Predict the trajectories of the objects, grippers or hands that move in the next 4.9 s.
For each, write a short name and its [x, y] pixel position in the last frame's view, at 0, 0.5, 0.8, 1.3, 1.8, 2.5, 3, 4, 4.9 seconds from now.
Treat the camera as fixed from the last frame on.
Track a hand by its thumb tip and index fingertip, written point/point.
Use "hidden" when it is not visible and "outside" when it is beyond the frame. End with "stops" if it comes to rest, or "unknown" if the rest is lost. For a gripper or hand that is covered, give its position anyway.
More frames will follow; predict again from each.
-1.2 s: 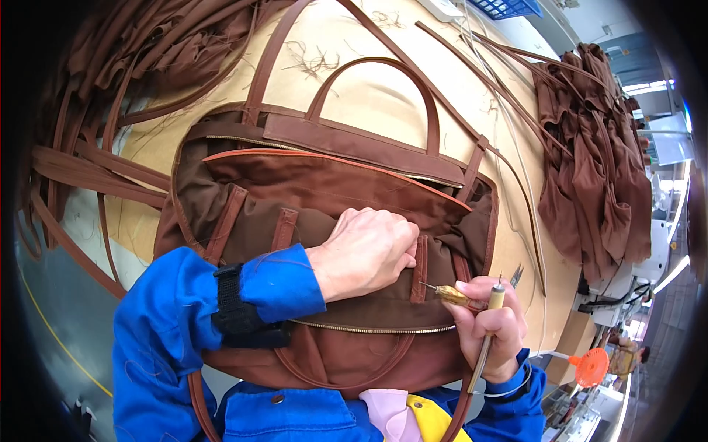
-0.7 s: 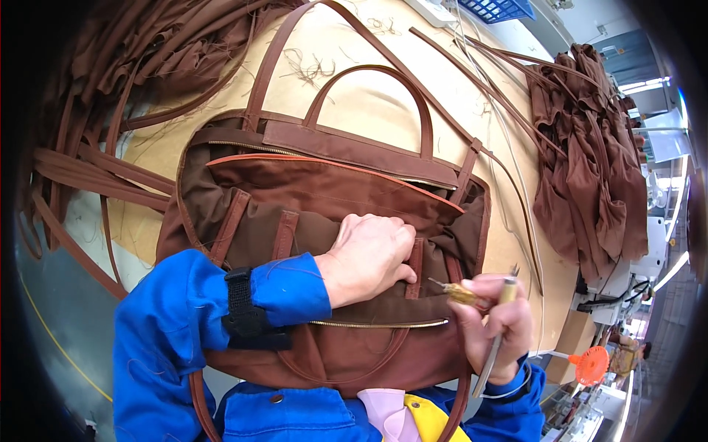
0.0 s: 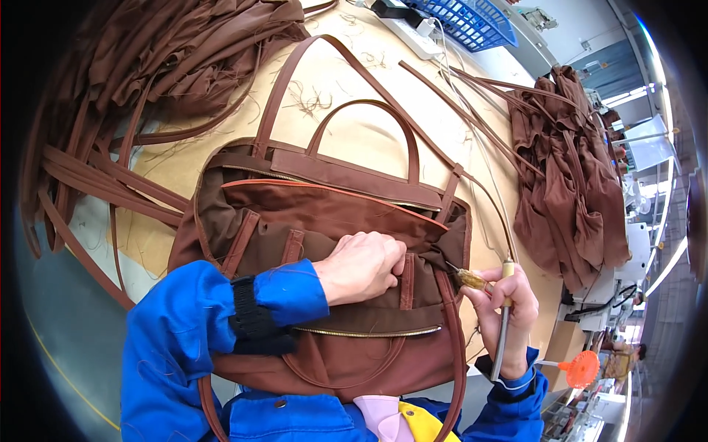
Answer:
awl with amber handle: [471, 280] [465, 281] [462, 276] [527, 314] [503, 312] stops
corded metal thread-burner pen: [503, 320] [496, 321] [493, 315] [527, 329] [449, 315] [456, 325] [450, 325] [445, 325] [463, 319]
left hand: [393, 280]/[388, 267] [415, 279]/[407, 272] [415, 286]/[408, 279] [416, 262]/[406, 268] [410, 262]/[400, 264] [405, 257]/[396, 264] [404, 260]/[394, 269] [405, 261]/[393, 270] [394, 283]/[398, 268]
right hand: [464, 292]/[493, 302] [460, 289]/[484, 302] [459, 285]/[483, 296] [516, 306]/[532, 311] [423, 311]/[432, 303] [425, 311]/[423, 302] [416, 309]/[418, 303] [412, 311]/[414, 303] [437, 297]/[438, 291]

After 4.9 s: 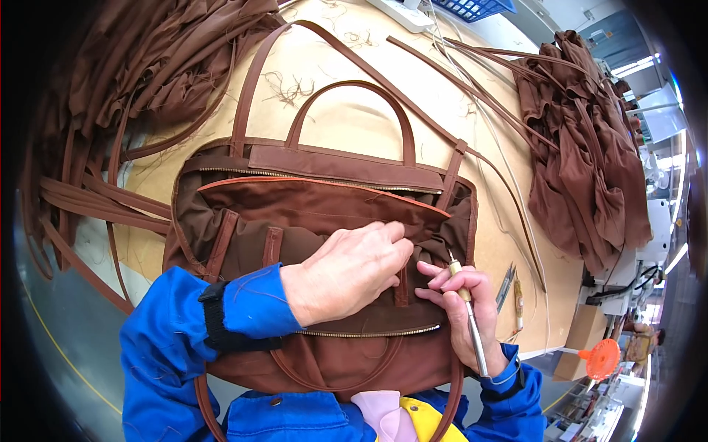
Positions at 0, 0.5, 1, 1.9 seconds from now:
brown leather tote bag: [321, 250] [324, 250] [322, 250] [348, 259]
corded metal thread-burner pen: [470, 316] [459, 319] [436, 321] [536, 323]
left hand: [394, 277]/[396, 261] [375, 275]/[381, 256] [382, 285]/[384, 275] [329, 225]/[336, 218]
right hand: [440, 292]/[442, 285] [417, 305]/[429, 294] [409, 309]/[415, 299] [517, 293]/[528, 294]

